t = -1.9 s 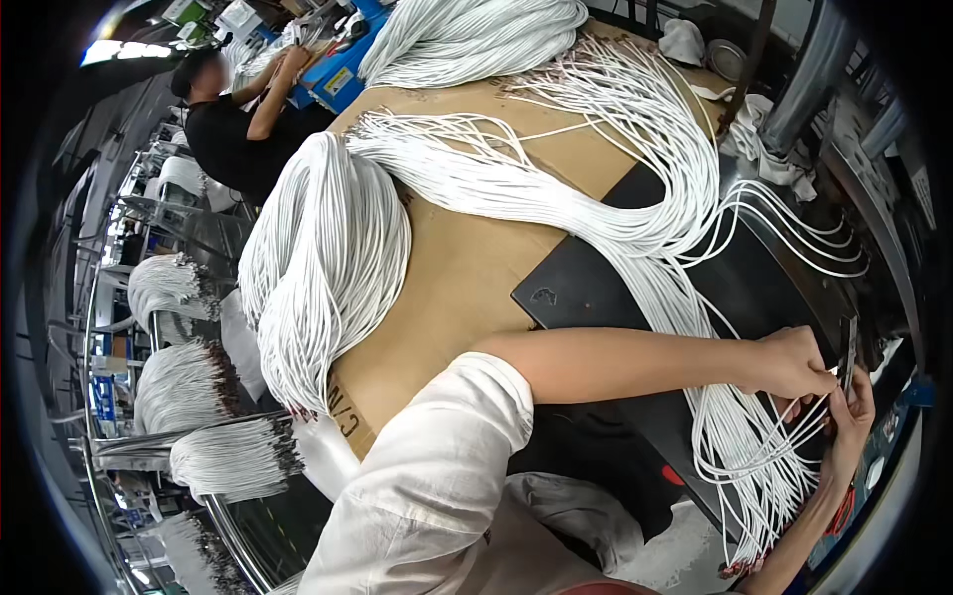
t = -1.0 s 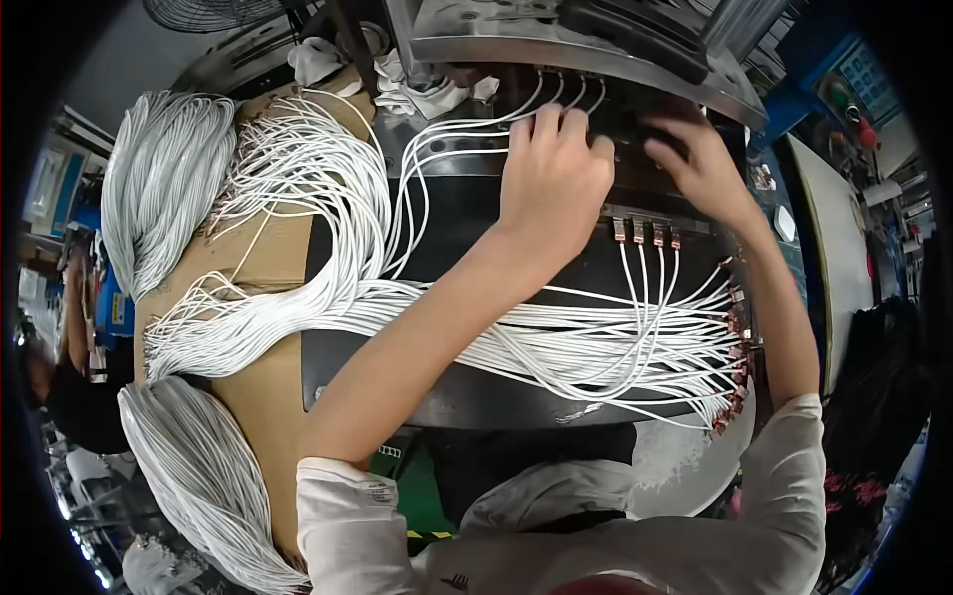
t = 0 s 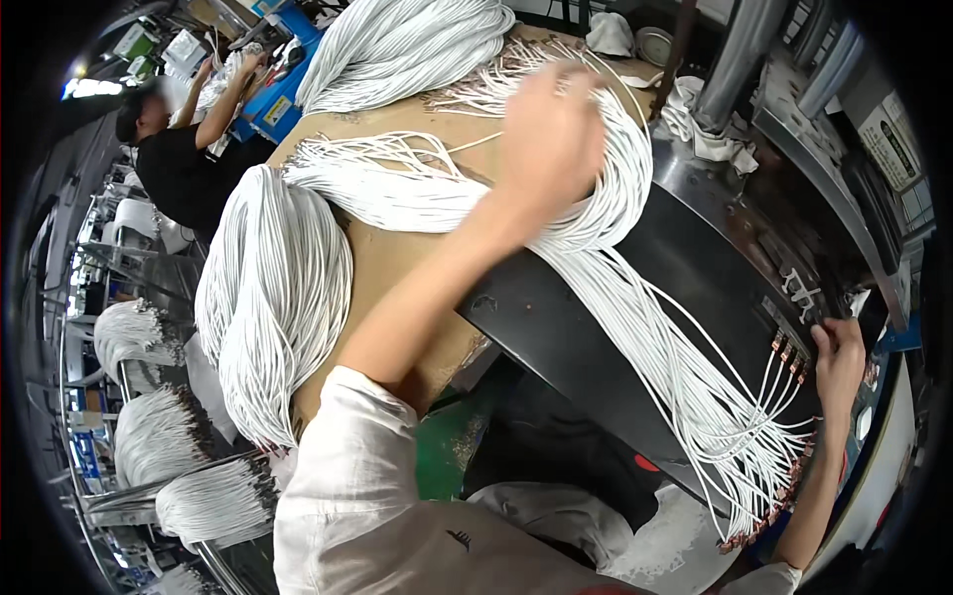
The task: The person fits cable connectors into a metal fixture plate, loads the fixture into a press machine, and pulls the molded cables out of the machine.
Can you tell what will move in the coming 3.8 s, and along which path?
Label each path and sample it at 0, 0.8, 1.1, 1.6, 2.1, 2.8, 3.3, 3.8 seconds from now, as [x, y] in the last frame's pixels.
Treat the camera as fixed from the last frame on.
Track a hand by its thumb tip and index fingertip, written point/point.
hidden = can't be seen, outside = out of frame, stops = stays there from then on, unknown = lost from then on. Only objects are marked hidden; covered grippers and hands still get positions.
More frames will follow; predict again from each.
metal fixture plate: [786, 330] [781, 327] [793, 276] hidden hidden hidden hidden hidden
set of four white cables: [767, 399] [757, 381] [781, 345] [768, 259] [765, 268] [770, 290] [770, 290] [764, 299]
left hand: [595, 108]/[598, 89] [742, 424]/[757, 398] [780, 401]/[770, 381] [802, 264]/[778, 257] [804, 266]/[782, 246] [542, 396]/[524, 365] [549, 389]/[532, 365] [780, 364]/[783, 351]
right hand: [835, 320]/[840, 315] [809, 383]/[813, 369] [819, 316]/[811, 297] [839, 227]/[844, 216] [822, 221]/[831, 198] [604, 577]/[575, 559] [587, 561]/[575, 538] [784, 433]/[791, 408]

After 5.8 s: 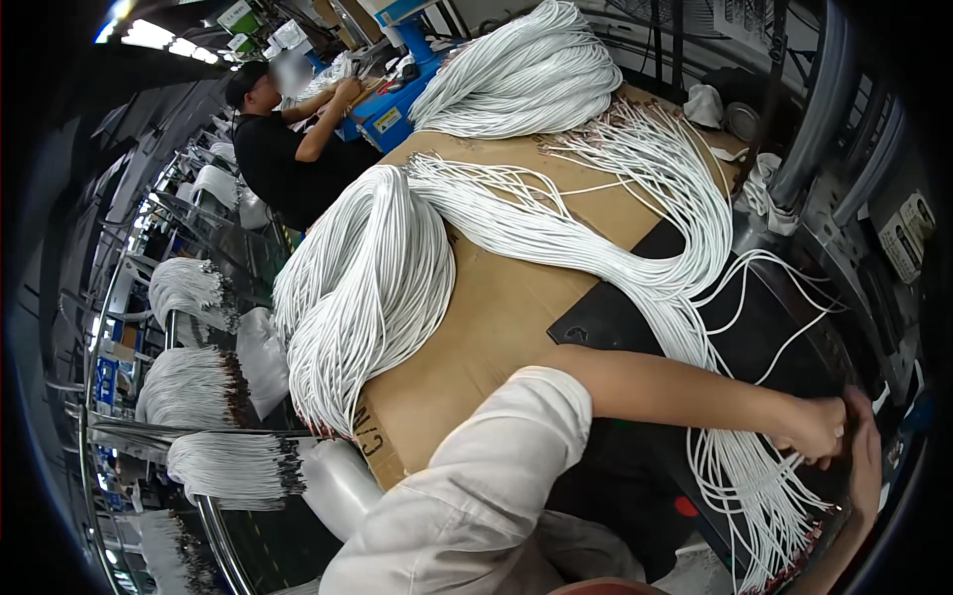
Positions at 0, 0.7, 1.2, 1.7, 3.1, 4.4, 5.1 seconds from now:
metal fixture plate: hidden [843, 381] [847, 382] [829, 386] [826, 419] [821, 410] hidden
set of four white cables: [774, 469] [761, 462] [760, 463] [763, 461] [779, 482] [773, 458] [807, 332]
left hand: [841, 451]/[830, 461] [818, 439]/[813, 430] [817, 425]/[810, 425] [819, 422]/[807, 429] [827, 327]/[838, 321] [788, 509]/[805, 476] [851, 341]/[835, 328]
right hand: [868, 428]/[864, 397] [844, 411]/[831, 414] [849, 405]/[836, 400] [838, 413]/[831, 405] [866, 359]/[874, 338] [845, 452]/[853, 434] [885, 314]/[890, 301]

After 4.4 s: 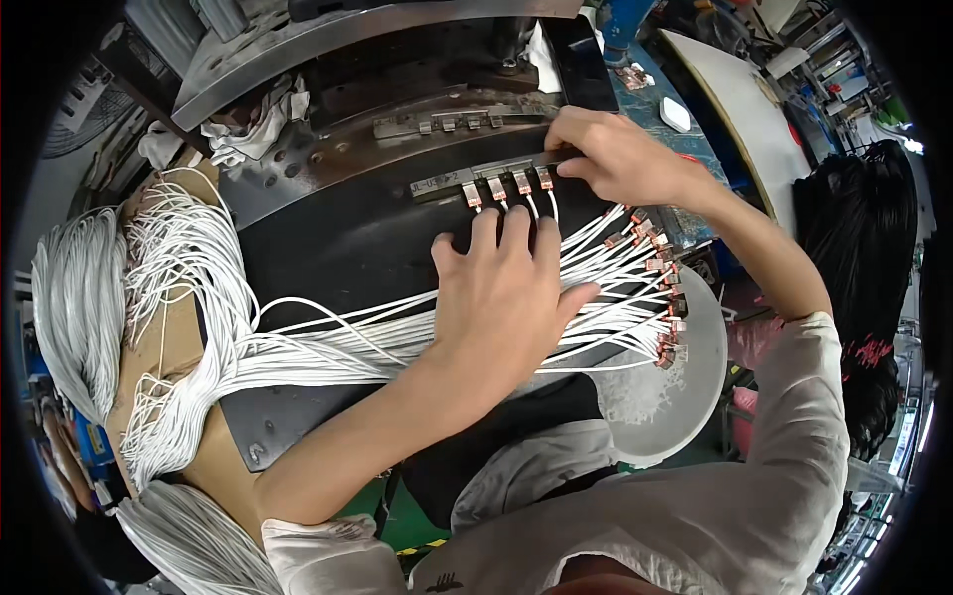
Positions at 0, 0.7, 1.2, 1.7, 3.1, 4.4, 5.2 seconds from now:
set of four white cables: [514, 253] [408, 139] [404, 145] [407, 143] [302, 166] stops
set of four white cables: hidden hidden hidden hidden hidden [458, 286] [479, 242]
left hand: [574, 285]/[545, 247] [434, 99]/[409, 114] [425, 92]/[403, 94] [401, 71]/[367, 63] [386, 418]/[354, 412] [447, 327]/[420, 296] [426, 268]/[420, 250]
right hand: [568, 158]/[554, 136] [458, 28]/[451, 14] [433, 37]/[435, 21] [443, 30]/[435, 18] [629, 325]/[600, 325] [593, 384]/[542, 307] [584, 258]/[542, 206]

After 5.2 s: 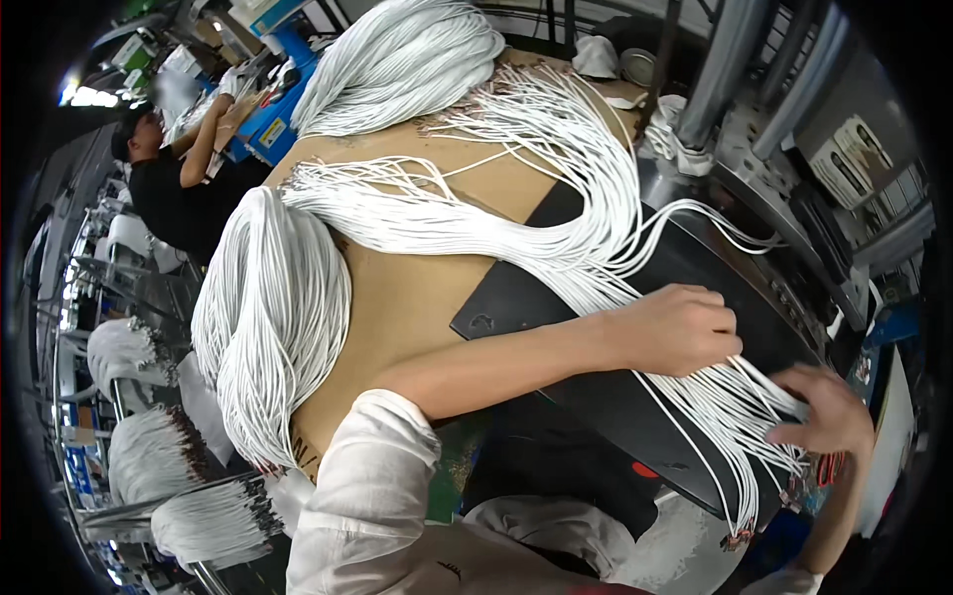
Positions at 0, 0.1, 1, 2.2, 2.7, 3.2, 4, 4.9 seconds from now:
metal fixture plate: hidden hidden hidden [805, 316] [808, 319] [804, 330] [794, 345] [812, 347]
metal fixture plate: hidden hidden hidden hidden hidden hidden [806, 217] [799, 252]
set of four white cables: [692, 208] [692, 208] [692, 208] [692, 208] [692, 208] [692, 208] [692, 208] [709, 251]
set of four white cables: [752, 379] [739, 312] [774, 377] [738, 399] [736, 401] [741, 409] [746, 424] [770, 411]
left hand: [725, 362]/[735, 350] [725, 333]/[731, 318] [763, 376]/[742, 362] [772, 375]/[771, 370] [771, 359]/[765, 359] [777, 351]/[766, 358] [778, 350]/[740, 373] [741, 258]/[730, 256]
right hand: [775, 445]/[784, 395] [755, 413]/[759, 371] [818, 473]/[828, 441] [803, 331]/[786, 337] [802, 334]/[784, 334] [782, 355]/[781, 338] [776, 371]/[781, 344] [824, 281]/[836, 265]

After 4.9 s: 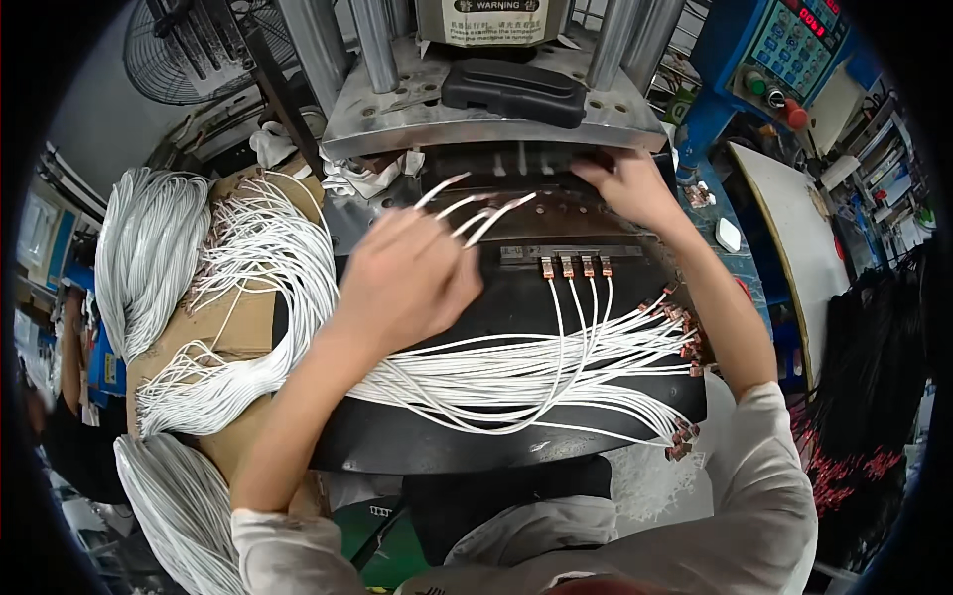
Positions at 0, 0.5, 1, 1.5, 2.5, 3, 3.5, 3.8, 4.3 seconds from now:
metal fixture plate: [566, 253] [566, 253] [533, 251] hidden hidden hidden hidden hidden hidden
metal fixture plate: [524, 164] [528, 210] stops
set of four white cables: [578, 342] [578, 342] [555, 317] [487, 218] [494, 243] stops
left hand: [434, 238]/[422, 247] [498, 336]/[489, 299] [610, 331]/[577, 307] [519, 196]/[496, 199] [402, 479]/[413, 477] [396, 474]/[405, 481] outside/[166, 536] unknown
right hand: [573, 164]/[577, 139] [590, 240]/[588, 228] [593, 242]/[580, 226] [543, 118]/[545, 108] [609, 461]/[595, 452] [621, 445]/[590, 439] [695, 449]/[677, 453] [746, 434]/[736, 436] [766, 444]/[770, 438]

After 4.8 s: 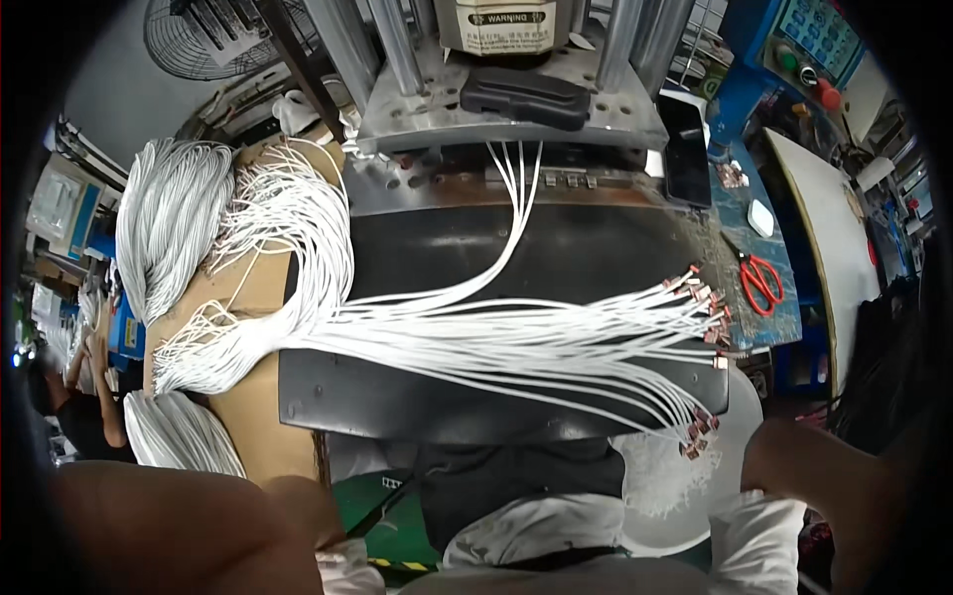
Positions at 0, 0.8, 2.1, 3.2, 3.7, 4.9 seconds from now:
metal fixture plate: [563, 180] [563, 180] [563, 180] [547, 213] [596, 201] [589, 234]
set of four white cables: hidden [566, 305] [668, 330] [554, 346] [578, 346] [577, 364]
left hand: [297, 499]/[228, 482] [477, 347]/[480, 319] [704, 349]/[698, 357] [570, 294]/[567, 288] [585, 288]/[570, 291] [579, 278]/[585, 290]
right hand: [814, 471]/[831, 459] [628, 295]/[625, 280] [757, 258]/[714, 230] [582, 235]/[570, 236] [616, 212]/[603, 214] [603, 263]/[598, 236]

